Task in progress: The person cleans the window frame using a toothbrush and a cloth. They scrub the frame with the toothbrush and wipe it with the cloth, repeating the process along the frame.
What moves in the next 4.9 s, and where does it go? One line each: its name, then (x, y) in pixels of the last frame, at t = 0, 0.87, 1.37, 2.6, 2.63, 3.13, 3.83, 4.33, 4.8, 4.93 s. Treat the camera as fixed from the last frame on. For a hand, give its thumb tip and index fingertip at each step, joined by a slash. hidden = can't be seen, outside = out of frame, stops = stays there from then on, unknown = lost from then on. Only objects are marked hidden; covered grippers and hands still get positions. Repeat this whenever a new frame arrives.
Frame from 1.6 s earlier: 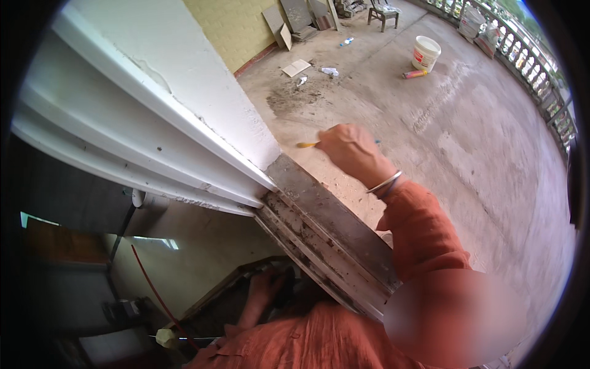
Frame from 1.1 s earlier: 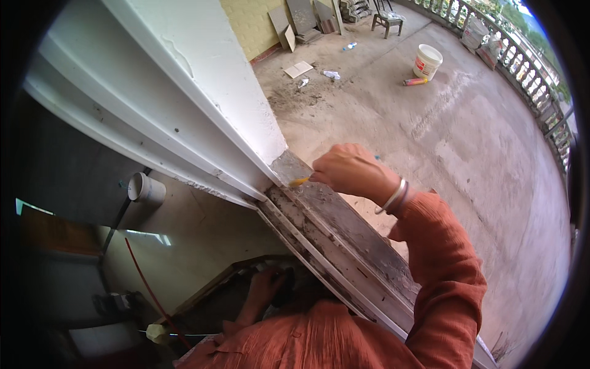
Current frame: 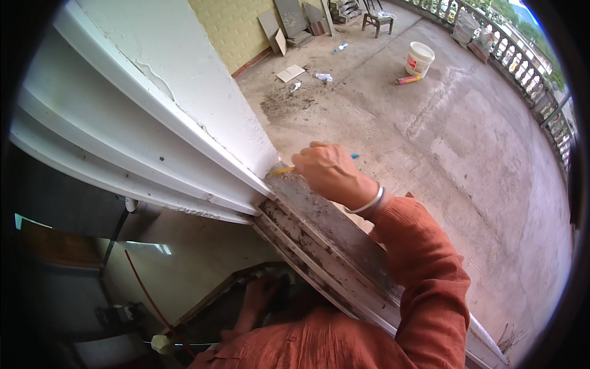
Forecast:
yellow and blue toothbrush: (295, 168) (303, 157) (283, 173) (321, 152) (325, 145) (332, 198) (348, 180) (328, 205) (354, 213) (364, 200)
right hand: (307, 167)/(309, 169) (307, 155)/(313, 160) (300, 166)/(305, 172) (324, 160)/(332, 163) (330, 144)/(336, 146) (334, 198)/(347, 201) (351, 179)/(360, 184) (332, 207)/(341, 208) (362, 208)/(371, 211) (367, 199)/(380, 206)

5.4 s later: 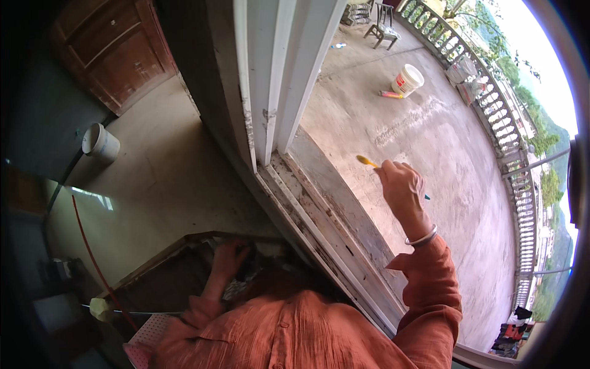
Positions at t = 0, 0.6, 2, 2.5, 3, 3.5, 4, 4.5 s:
yellow and blue toothbrush: (378, 167) (302, 175) (333, 213) (321, 211) (298, 194) (177, 299) outside outside
dark cloth: (248, 258) (238, 262) (239, 258) (241, 255) (244, 276) (267, 320) (284, 347) (297, 365)
left hand: (248, 251)/(245, 245) (239, 252)/(236, 246) (242, 248)/(240, 243) (243, 247)/(242, 242) (243, 270)/(239, 266) (241, 306)/(237, 304) (224, 339)/(225, 338) outside/(299, 368)
right hand: (378, 166)/(386, 173) (306, 177)/(316, 181) (341, 225)/(343, 223) (322, 208)/(331, 230) (301, 191)/(309, 213) (182, 298)/(179, 298) outside outside

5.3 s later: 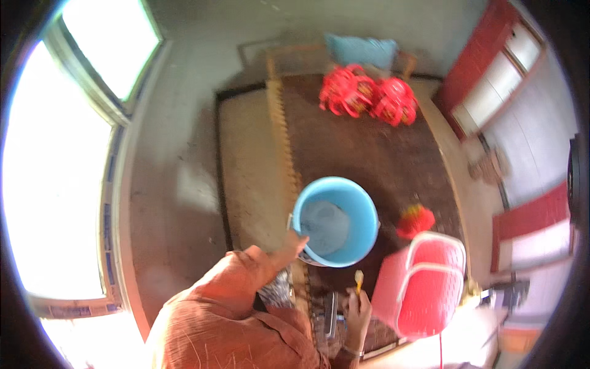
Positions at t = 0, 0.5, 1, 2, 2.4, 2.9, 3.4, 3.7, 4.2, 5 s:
yellow and blue toothbrush: (359, 292) (344, 260) (347, 260) (358, 260) outside outside outside outside outside outside
dark cloth: hidden hidden hidden (329, 221) (322, 348) outside outside outside outside outside
blue plastic bucket: (335, 222) (344, 262) (354, 242) (363, 259) (363, 259) hidden hidden hidden hidden hidden
left hand: (307, 234)/(299, 233) (306, 255)/(300, 250) (323, 229)/(313, 227) (335, 229)/(337, 224) (335, 356)/(342, 354) outside outside outside outside outside
right hand: (352, 294)/(350, 293) (337, 260)/(337, 259) (335, 257)/(337, 258) (353, 270)/(354, 265) outside outside outside outside outside outside

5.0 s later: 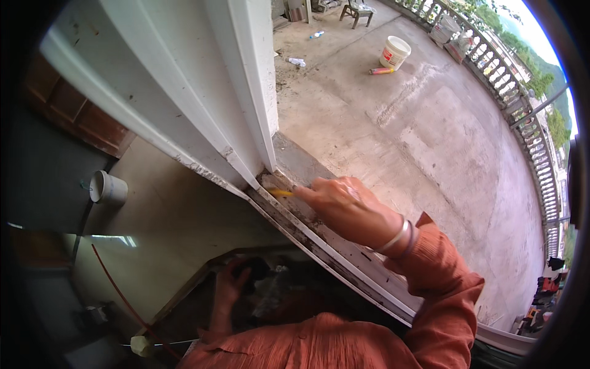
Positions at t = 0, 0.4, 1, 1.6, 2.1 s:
yellow and blue toothbrush: (296, 195) (302, 197) (301, 194) (341, 230) (354, 249)
dark cloth: (252, 272) (257, 272) (261, 271) (267, 261) (268, 257)
left hand: (250, 271)/(245, 262) (255, 273)/(248, 263) (260, 270)/(255, 260) (264, 260)/(261, 250) (268, 256)/(264, 246)
right hand: (324, 201)/(303, 190) (322, 199)/(312, 194) (324, 196)/(314, 188) (360, 255)/(350, 228) (363, 263)/(363, 257)

